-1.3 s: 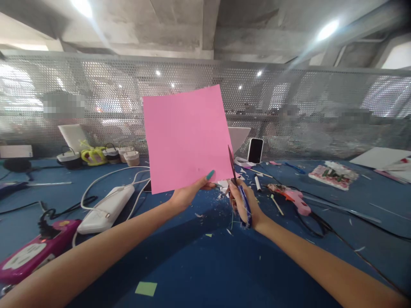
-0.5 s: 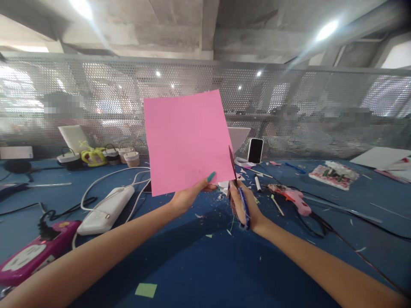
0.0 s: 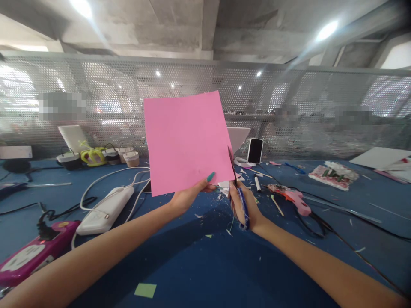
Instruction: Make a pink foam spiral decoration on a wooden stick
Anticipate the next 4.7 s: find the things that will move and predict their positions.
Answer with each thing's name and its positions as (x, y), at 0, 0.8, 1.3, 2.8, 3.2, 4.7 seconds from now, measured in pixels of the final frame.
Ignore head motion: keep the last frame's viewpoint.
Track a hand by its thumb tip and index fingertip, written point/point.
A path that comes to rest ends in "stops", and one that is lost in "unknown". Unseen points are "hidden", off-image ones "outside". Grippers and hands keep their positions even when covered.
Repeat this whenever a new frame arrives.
pink foam sheet: (188, 142) (191, 145) (196, 149) (195, 149) (195, 149) (202, 155)
blue-handled scissors: (238, 191) (239, 190) (242, 188) (242, 188) (242, 188) (247, 186)
left hand: (208, 177)/(214, 188) (211, 179)/(215, 188) (215, 183)/(219, 188) (217, 184)/(220, 195) (216, 184)/(220, 194) (223, 191)/(225, 198)
right hand: (230, 184)/(230, 193) (230, 183)/(230, 192) (231, 184)/(232, 188) (232, 183)/(235, 190) (233, 181)/(235, 191) (234, 188)/(235, 186)

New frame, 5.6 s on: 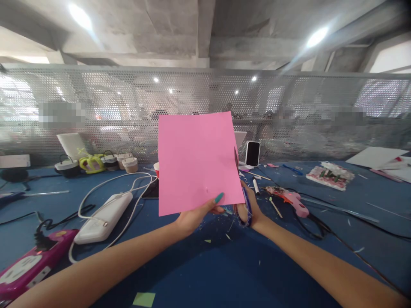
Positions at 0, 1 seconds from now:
right hand: (229, 191)/(231, 191) (235, 181)/(233, 186)

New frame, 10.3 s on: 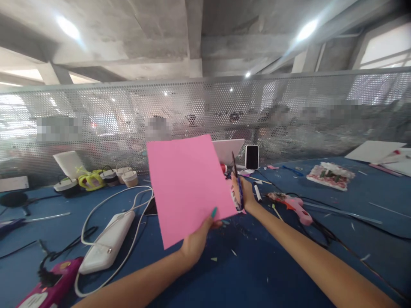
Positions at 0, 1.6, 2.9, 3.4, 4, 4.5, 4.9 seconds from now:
pink foam sheet: (189, 187) (226, 208) (232, 204) (238, 206) (233, 195) (239, 196) (225, 201)
narrow pink foam strip: hidden (251, 176) (252, 171) (260, 168) (259, 170) (251, 175) (236, 180)
left hand: (214, 211)/(218, 220) (197, 226)/(200, 229) (212, 220)/(218, 209) (204, 225)/(219, 217) (232, 213)/(233, 205) (221, 203)/(222, 188) (187, 168)/(195, 170)

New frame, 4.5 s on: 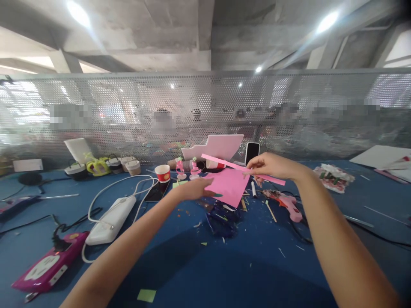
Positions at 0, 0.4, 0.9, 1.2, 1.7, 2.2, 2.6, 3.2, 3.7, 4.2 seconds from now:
pink foam sheet: (227, 186) (212, 188) stops
narrow pink foam strip: (244, 169) (230, 173) (227, 176) (226, 177) (227, 173) (231, 171) (218, 162) (213, 162) (218, 165) (215, 170)
left hand: (214, 194)/(217, 180) (185, 159)/(193, 162) (187, 163)/(195, 163) (190, 164)/(202, 164) (187, 159)/(196, 161) (220, 190)/(225, 171) (214, 174)/(217, 173) (202, 158)/(197, 148) (211, 169)/(212, 161) (207, 162)/(210, 158)
right hand: (246, 174)/(247, 177) (237, 179)/(240, 182) (234, 182)/(234, 183) (231, 183)/(232, 185) (231, 178)/(225, 165) (225, 164)/(223, 160) (217, 166)/(215, 165) (214, 165)/(220, 175) (214, 170)/(217, 173) (215, 174)/(220, 180)

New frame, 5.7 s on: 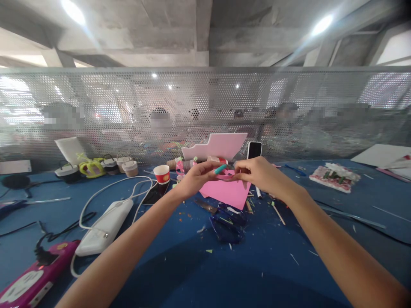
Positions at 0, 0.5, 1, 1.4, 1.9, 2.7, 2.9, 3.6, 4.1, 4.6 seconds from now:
narrow pink foam strip: (229, 169) (224, 168) (221, 174) (220, 169) (213, 168) (212, 134) (198, 142) (188, 150) (208, 237) (206, 237)
left hand: (223, 172)/(229, 168) (214, 172)/(214, 159) (218, 175)/(222, 158) (219, 182)/(206, 159) (223, 168)/(227, 177) (224, 179)/(223, 170) (219, 174)/(215, 173) (218, 178)/(215, 169) (213, 178)/(216, 166) (209, 173)/(211, 161)
right hand: (230, 174)/(239, 181) (229, 174)/(227, 168) (221, 165)/(226, 179) (223, 166)/(226, 174) (224, 167)/(222, 172) (216, 179)/(214, 179) (223, 171)/(212, 178) (226, 162)/(211, 181) (232, 159)/(220, 175) (234, 156)/(217, 171)

